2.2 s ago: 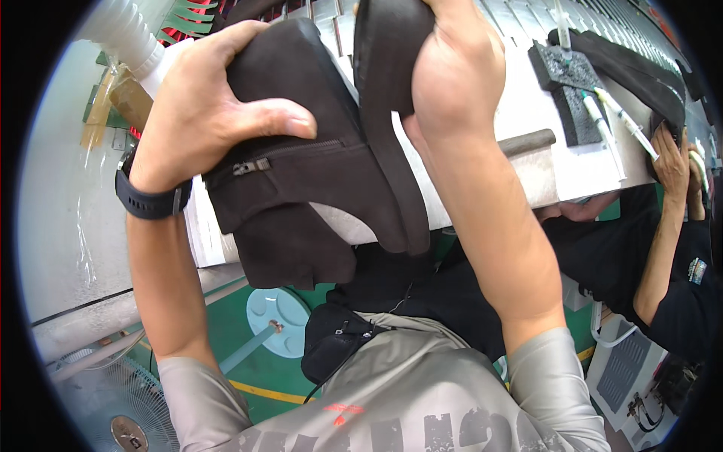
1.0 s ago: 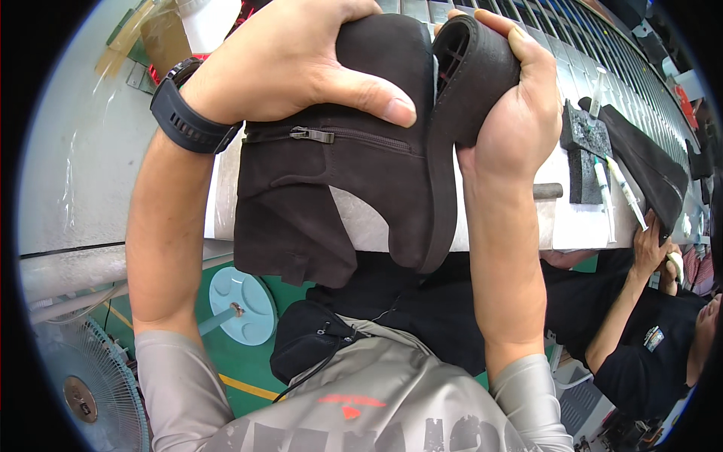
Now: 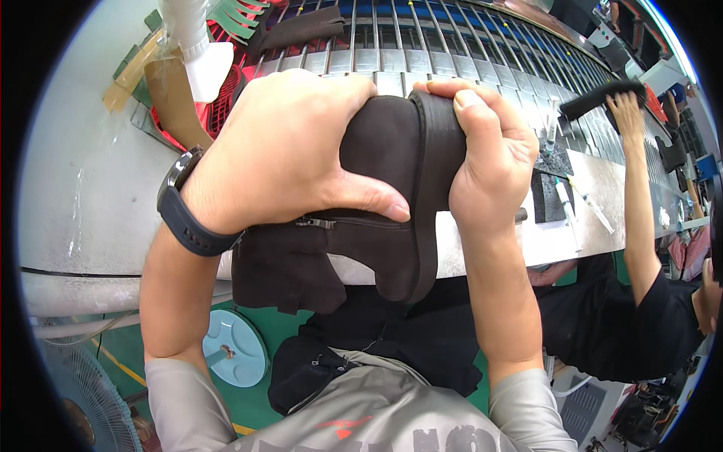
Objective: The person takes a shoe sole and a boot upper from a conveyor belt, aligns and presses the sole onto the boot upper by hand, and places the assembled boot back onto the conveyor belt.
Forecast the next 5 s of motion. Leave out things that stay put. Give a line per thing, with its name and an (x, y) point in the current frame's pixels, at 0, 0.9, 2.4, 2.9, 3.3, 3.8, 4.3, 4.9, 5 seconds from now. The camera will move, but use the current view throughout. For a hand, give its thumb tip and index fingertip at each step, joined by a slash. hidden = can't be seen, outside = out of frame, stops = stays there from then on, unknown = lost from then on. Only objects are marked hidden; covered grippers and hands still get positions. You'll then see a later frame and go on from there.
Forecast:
dark suede zippered boot upper: (356, 220) (431, 233) (371, 335) (362, 318) (326, 225) (332, 208) (333, 216) stops
black rubber sole: (429, 186) (485, 232) (453, 338) (442, 338) (375, 255) (378, 254) (363, 271) stops
left hand: (378, 203)/(362, 98) (395, 277)/(418, 145) (369, 372)/(381, 345) (337, 347)/(373, 318) (294, 279)/(302, 240) (371, 299)/(326, 237) (365, 316)/(321, 239) (361, 309)/(325, 244) (361, 308)/(326, 245)
right hand: (461, 90)/(433, 84) (520, 177)/(500, 149) (458, 401)/(470, 378) (446, 421)/(456, 371) (388, 291)/(371, 242) (375, 279)/(355, 258) (373, 285)/(353, 265) (375, 289)/(332, 278) (374, 288)/(331, 277)

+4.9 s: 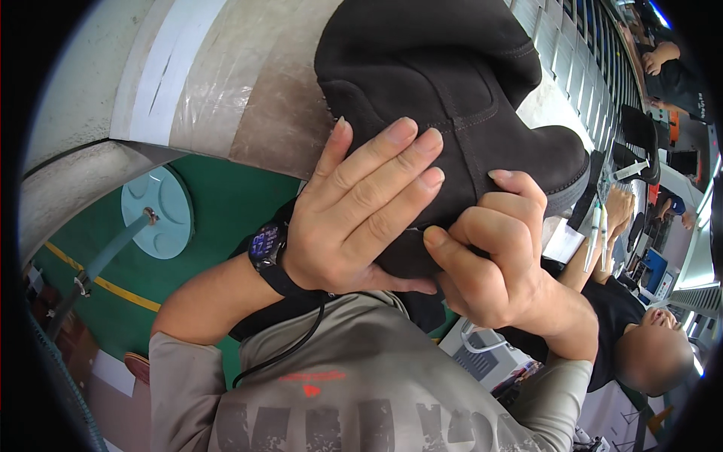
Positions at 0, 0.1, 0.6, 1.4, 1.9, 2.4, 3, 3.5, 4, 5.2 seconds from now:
dark suede zippered boot upper: (452, 124) (450, 122) (447, 120) (441, 118) (435, 115) (442, 117) (460, 112) (472, 86) (450, 76) (445, 68)
black rubber sole: (469, 232) (468, 229) (485, 222) (491, 223) (495, 218) (495, 220) (526, 194) (527, 181) (540, 188) (555, 179)
left hand: (435, 273)/(434, 164) (436, 272)/(434, 166) (430, 266)/(432, 170) (438, 263)/(460, 170) (431, 266)/(452, 174) (440, 264)/(455, 178) (463, 270)/(479, 176) (506, 210)/(572, 107) (510, 239)/(565, 108) (512, 229)/(561, 105)
right hand: (450, 245)/(431, 229) (451, 243)/(431, 226) (499, 231)/(529, 179) (484, 231)/(497, 205) (493, 232)/(532, 181) (486, 232)/(523, 210) (516, 205)/(587, 145) (568, 146)/(523, 169) (580, 162)/(530, 177) (543, 168)/(541, 139)

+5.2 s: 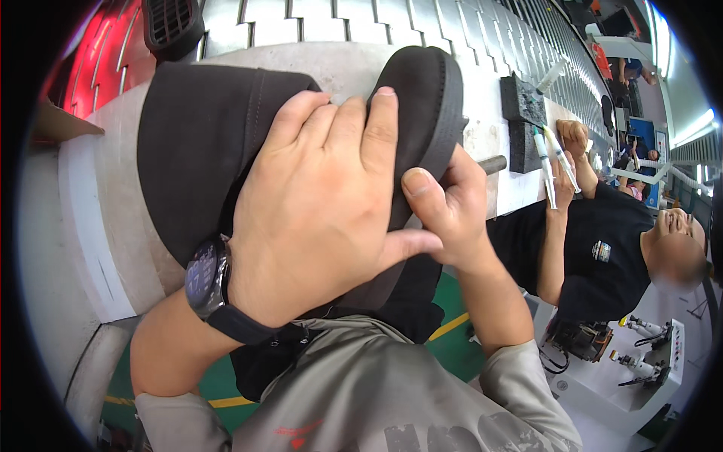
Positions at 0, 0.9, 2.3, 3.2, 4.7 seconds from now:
dark suede zippered boot upper: (254, 153) (252, 174) (337, 234) (330, 224) (327, 225)
black rubber sole: (429, 169) (352, 186) (425, 229) (425, 229) (447, 259)
left hand: (410, 243)/(385, 93) (270, 289)/(247, 235) (386, 91)/(322, 101) (353, 94)/(325, 85) (382, 253)/(447, 234)
right hand: (407, 170)/(404, 129) outside/(379, 57) (426, 83)/(396, 82) (421, 211)/(441, 253) (464, 242)/(442, 257)

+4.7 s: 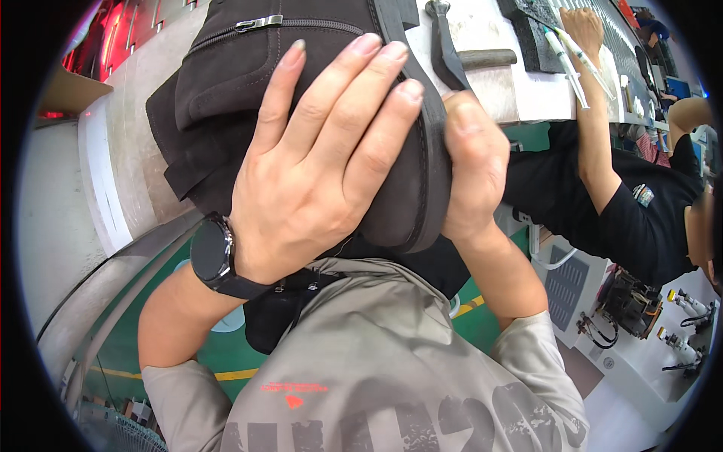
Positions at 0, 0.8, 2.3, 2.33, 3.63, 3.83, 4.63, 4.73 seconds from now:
dark suede zippered boot upper: (271, 90) (345, 71) (331, 231) (328, 245) (389, 210) (388, 207) (394, 203) (384, 199)
black rubber sole: (432, 124) (454, 143) (302, 332) (308, 328) (386, 138) (385, 137) (393, 113) (389, 113)
left hand: (352, 128)/(407, 74) (419, 156)/(463, 113) (100, 365)/(151, 261) (95, 344)/(151, 256) (385, 142)/(367, 10) (374, 139)/(387, 65) outside/(409, 41) outside/(408, 36)
right hand: (450, 102)/(432, 132) (532, 104)/(446, 58) (436, 190)/(409, 165) (436, 200)/(411, 175) (390, 232)/(391, 187) (394, 232)/(393, 184) (366, 240)/(362, 190) (373, 235)/(374, 187)

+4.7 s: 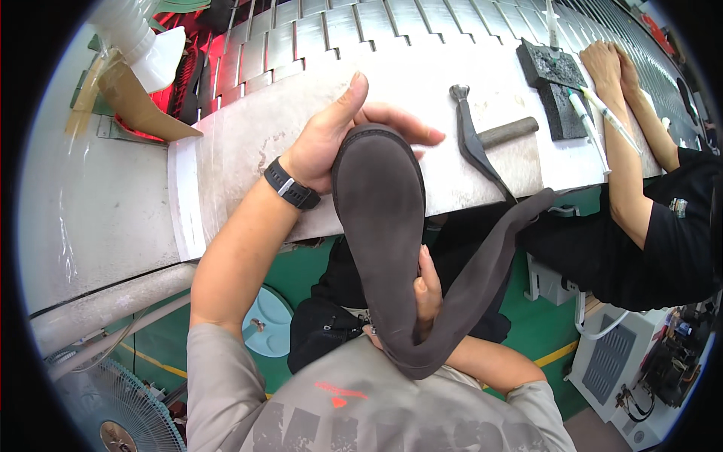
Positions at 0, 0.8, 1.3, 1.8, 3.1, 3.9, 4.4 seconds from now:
dark suede zippered boot upper: (392, 266) (535, 236) outside outside stops
black rubber sole: (420, 186) (375, 313) (415, 83) (426, 0) stops
clear plastic syringe: (551, 25) hidden hidden hidden (555, 1) (614, 79) (595, 96)
left hand: (350, 61)/(419, 121) (361, 113)/(385, 131) (340, 205)/(325, 194) (330, 209)/(317, 197) (348, 229)/(343, 222) (344, 227)/(340, 222) (340, 228)/(334, 221)
right hand: (394, 295)/(401, 253) (688, 288)/(688, 158) outside (418, 4)/outside outside (607, 70)/(599, 66) (584, 98)/(590, 92)

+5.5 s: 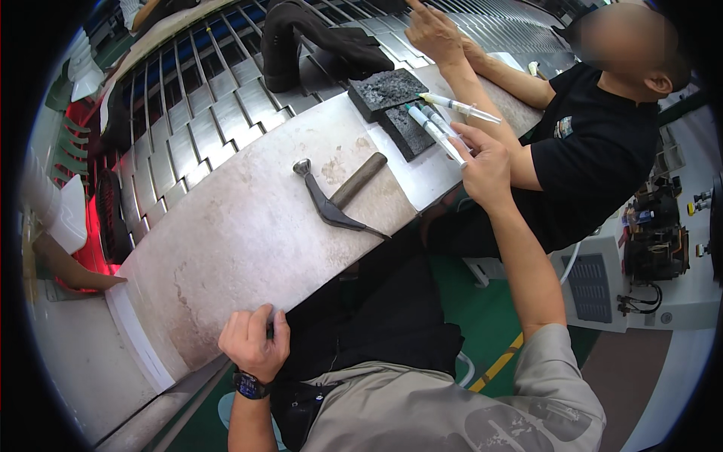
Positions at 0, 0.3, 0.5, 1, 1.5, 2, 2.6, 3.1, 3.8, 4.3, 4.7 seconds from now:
black rubber sole with grid pattern: (111, 215) (111, 215) (111, 215) (111, 215) (111, 215) (114, 203) (190, 118) (260, 95) stops
dark boot upper with white insole: (116, 119) (116, 119) (116, 119) (116, 119) (116, 119) (116, 119) (116, 119) (116, 119) (130, 95) (187, 75) (187, 136)
left hand: (271, 308)/(268, 306) (271, 308)/(268, 306) (271, 310)/(269, 308) (273, 312)/(268, 310) (274, 310)/(262, 298) (139, 223)/(119, 221) (199, 135)/(170, 127) (185, 157)/(165, 151) (130, 108)/(114, 113) (194, 77)/(191, 37) (292, 106)/(270, 67)
right hand: (448, 136)/(452, 124) (444, 133)/(447, 120) (441, 139)/(448, 118) (389, 221)/(393, 199) (333, 188)/(332, 179) (335, 183)/(333, 181) (337, 189)/(336, 184) (338, 189)/(337, 183) (333, 192)/(341, 187) (332, 178)/(341, 177) (330, 172)/(341, 175)

